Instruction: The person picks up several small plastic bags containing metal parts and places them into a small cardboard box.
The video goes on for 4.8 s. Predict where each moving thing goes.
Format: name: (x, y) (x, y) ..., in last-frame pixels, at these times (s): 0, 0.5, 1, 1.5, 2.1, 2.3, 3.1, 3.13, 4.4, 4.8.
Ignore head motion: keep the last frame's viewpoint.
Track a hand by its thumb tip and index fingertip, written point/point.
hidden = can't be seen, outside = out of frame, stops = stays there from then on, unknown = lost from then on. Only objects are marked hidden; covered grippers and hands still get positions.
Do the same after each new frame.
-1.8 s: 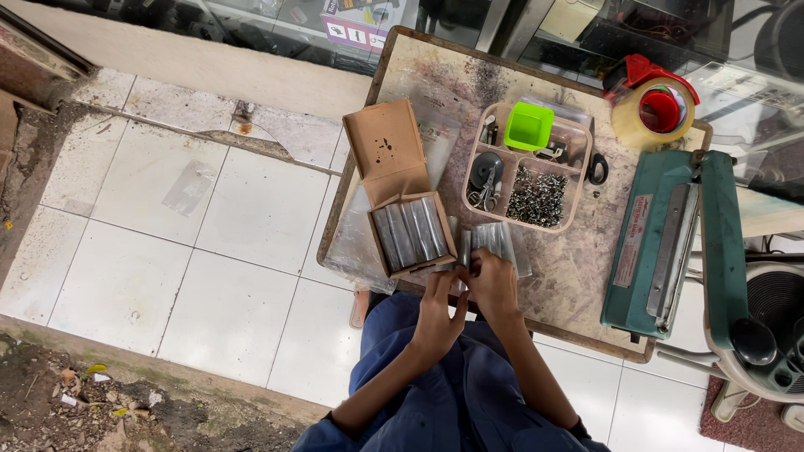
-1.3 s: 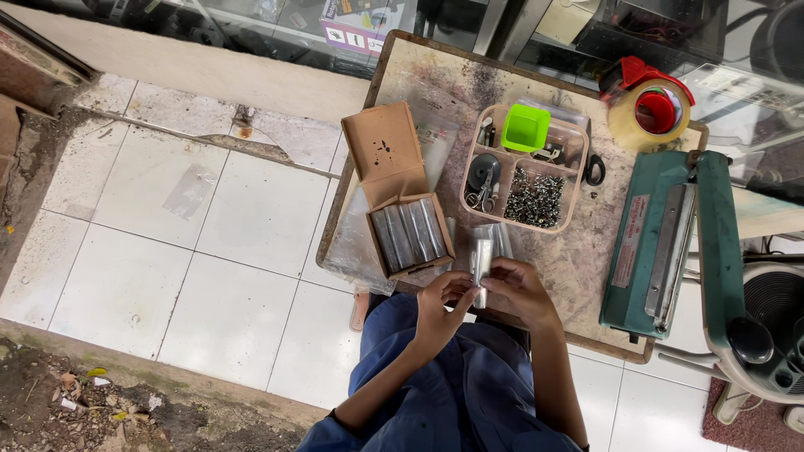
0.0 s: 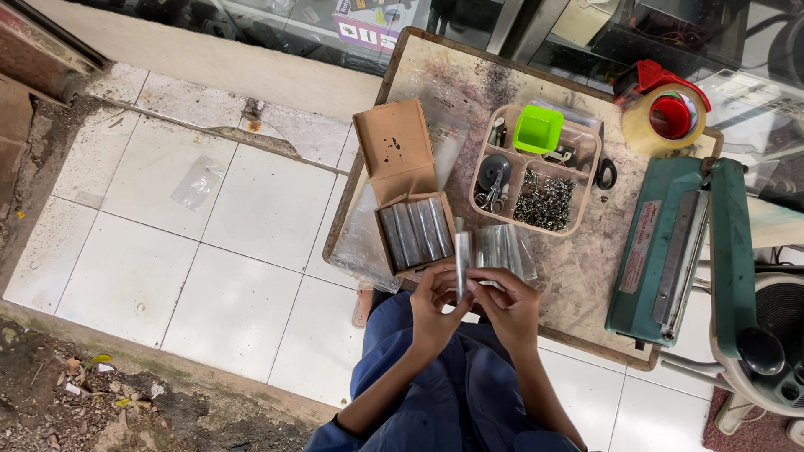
small plastic bag of metal parts: (462, 264) (446, 259) (424, 220) (410, 226) (415, 232) stops
left hand: (474, 293)/(458, 265) (456, 284)/(441, 265) (420, 260)/(407, 244) (405, 255)/(403, 239) (426, 283)/(429, 279) (450, 286)/(447, 269) (464, 278)/(464, 277) (465, 280)/(464, 278) (464, 297)/(449, 264) (466, 293)/(459, 268)
right hand: (467, 282)/(469, 270) (441, 279)/(450, 264) (422, 228)/(426, 219) (416, 233)/(419, 215) (478, 255)/(473, 247) (462, 268)/(461, 262) (445, 262)/(446, 259) (445, 262)/(446, 258) (457, 268)/(471, 263) (467, 273)/(483, 280)

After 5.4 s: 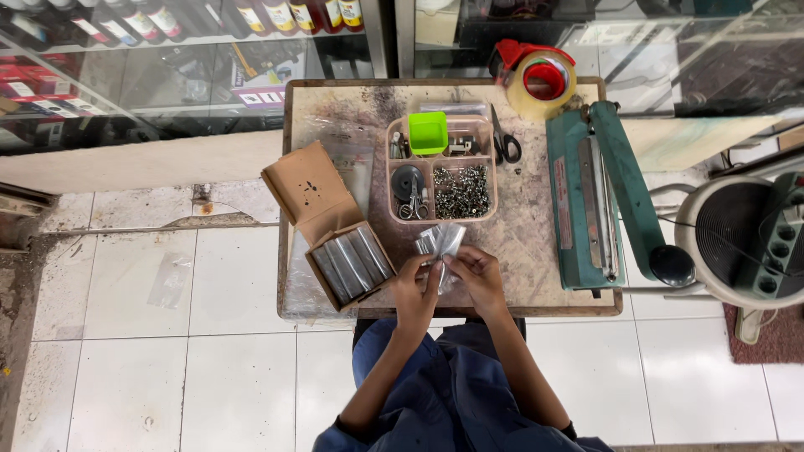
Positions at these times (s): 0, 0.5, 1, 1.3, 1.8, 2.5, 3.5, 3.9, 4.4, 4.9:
small plastic bag of metal parts: (446, 249) (456, 259) (444, 264) (442, 264) (454, 267) (459, 272) (459, 264) (461, 266) (465, 270) (417, 259)
left hand: (438, 263)/(435, 255) (444, 262)/(449, 258) (434, 248)/(434, 251) (432, 249)/(434, 249) (443, 270)/(450, 254) (436, 286)/(442, 266) (436, 275)/(430, 266) (441, 274)/(430, 265) (447, 280)/(436, 273) (415, 277)/(407, 267)
right hand: (440, 257)/(442, 250) (461, 266)/(459, 258) (441, 265)/(443, 262) (440, 266)/(440, 261) (451, 265)/(445, 262) (477, 272)/(466, 265) (469, 265)/(468, 248) (466, 272)/(475, 258) (470, 275)/(475, 268) (415, 249)/(398, 244)

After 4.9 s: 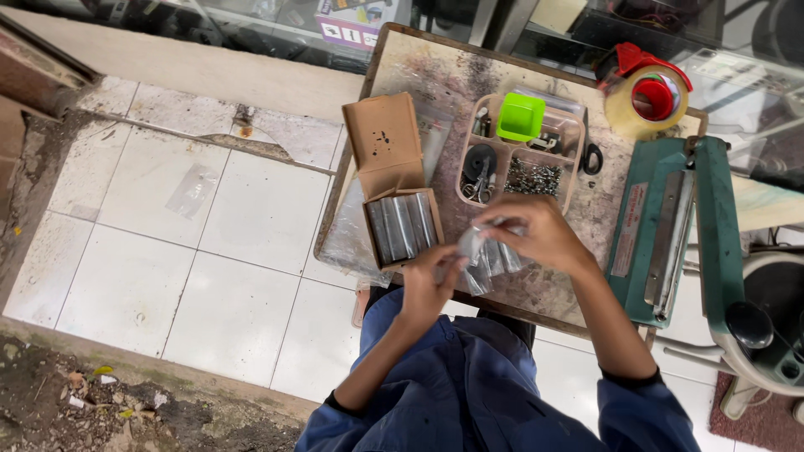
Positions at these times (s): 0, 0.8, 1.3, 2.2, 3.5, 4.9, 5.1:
small plastic bag of metal parts: (470, 242) (415, 224) stops
small plastic bag of metal parts: (510, 254) (510, 254) (510, 254) (513, 248) (526, 254) (537, 254) (537, 251)
left hand: (470, 260)/(464, 248) (419, 242)/(402, 215) (412, 248)/(414, 224) (439, 244)/(434, 225) (509, 257)/(526, 246) (510, 253)/(516, 248) (511, 253)/(517, 242)
right hand: (488, 232)/(475, 222) (415, 211)/(411, 208) (458, 190)/(454, 183) (515, 264)/(515, 247) (539, 260)/(531, 259) (553, 271)/(552, 254) (558, 267)/(557, 255)

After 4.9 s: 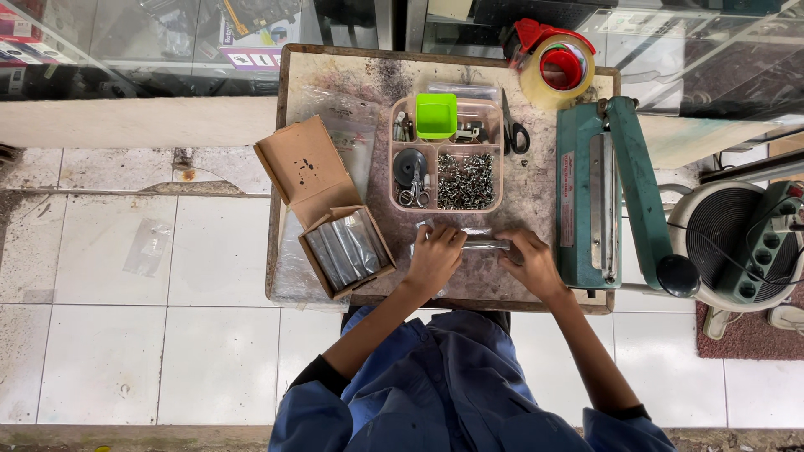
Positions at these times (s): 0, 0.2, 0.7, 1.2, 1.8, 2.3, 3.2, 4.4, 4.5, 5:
small plastic bag of metal parts: (481, 241) (479, 239) (480, 237) (474, 237) (472, 238) (477, 245) (369, 234) (358, 232) (358, 232) (365, 239)
left hand: (458, 245)/(461, 239) (458, 245)/(460, 234) (458, 233)/(454, 229) (461, 243)/(451, 232) (414, 247)/(411, 246) (360, 254)/(373, 241) (359, 248)/(362, 248) (351, 247)/(353, 250) (350, 246)/(353, 248) (354, 254)/(356, 246)
right hand: (502, 253)/(496, 238) (505, 248)/(501, 238) (509, 233)/(503, 231) (495, 237)/(500, 226) (486, 245)/(488, 233) (483, 258)/(490, 251) (375, 248)/(380, 240) (378, 236)/(380, 240) (381, 235)/(381, 238) (383, 251)/(373, 227)

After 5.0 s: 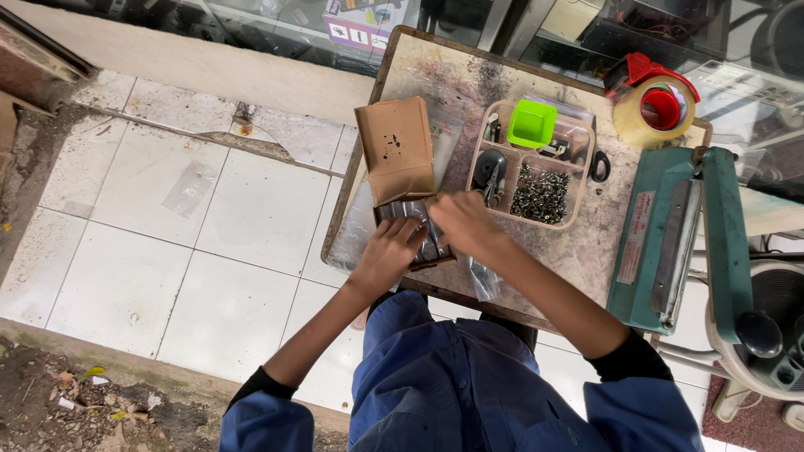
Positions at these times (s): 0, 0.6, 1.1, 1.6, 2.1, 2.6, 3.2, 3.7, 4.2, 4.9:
small plastic bag of metal parts: (484, 279) (484, 279) (484, 279) (484, 279) (481, 270) (509, 259) (508, 266) (504, 277) (502, 287) (504, 277)
left hand: (419, 240)/(425, 233) (445, 289)/(440, 260) (449, 291)/(439, 263) (455, 288)/(451, 259) (481, 307)/(481, 283) (501, 274)/(510, 251) (494, 274)/(501, 260) (486, 264)/(496, 254) (488, 263)/(498, 253) (496, 274)/(497, 264)
right hand: (445, 244)/(442, 219) (428, 210)/(417, 201) (433, 201)/(421, 200) (507, 215)/(502, 213) (489, 283)/(497, 274) (519, 261)/(525, 251) (515, 277)/(516, 267) (510, 283)/(510, 270) (503, 285)/(499, 289) (504, 278)/(498, 274)

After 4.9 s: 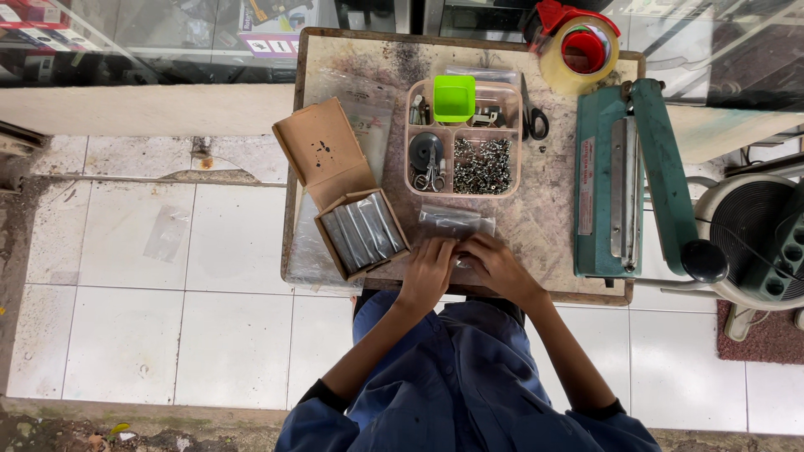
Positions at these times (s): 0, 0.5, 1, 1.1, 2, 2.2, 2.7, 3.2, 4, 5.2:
small plastic bag of metal parts: (462, 256) (473, 257) (471, 258) (472, 257) (465, 249) (461, 248) (464, 252) (468, 251) (472, 253) (432, 285)
left hand: (457, 254)/(454, 244) (465, 277)/(465, 270) (451, 260)/(462, 254) (451, 262)/(464, 249) (445, 246)/(451, 245) (440, 249)/(445, 244) (452, 263)/(459, 248) (450, 260)/(458, 244) (457, 254)/(451, 246) (444, 293)/(428, 282)
right hand: (462, 256)/(456, 255) (492, 259)/(487, 253) (484, 268)/(479, 259) (486, 262)/(480, 252) (485, 259)/(476, 255) (481, 259)/(472, 254) (479, 255)/(467, 254) (478, 250)/(466, 245) (478, 257)/(481, 236) (442, 282)/(437, 284)

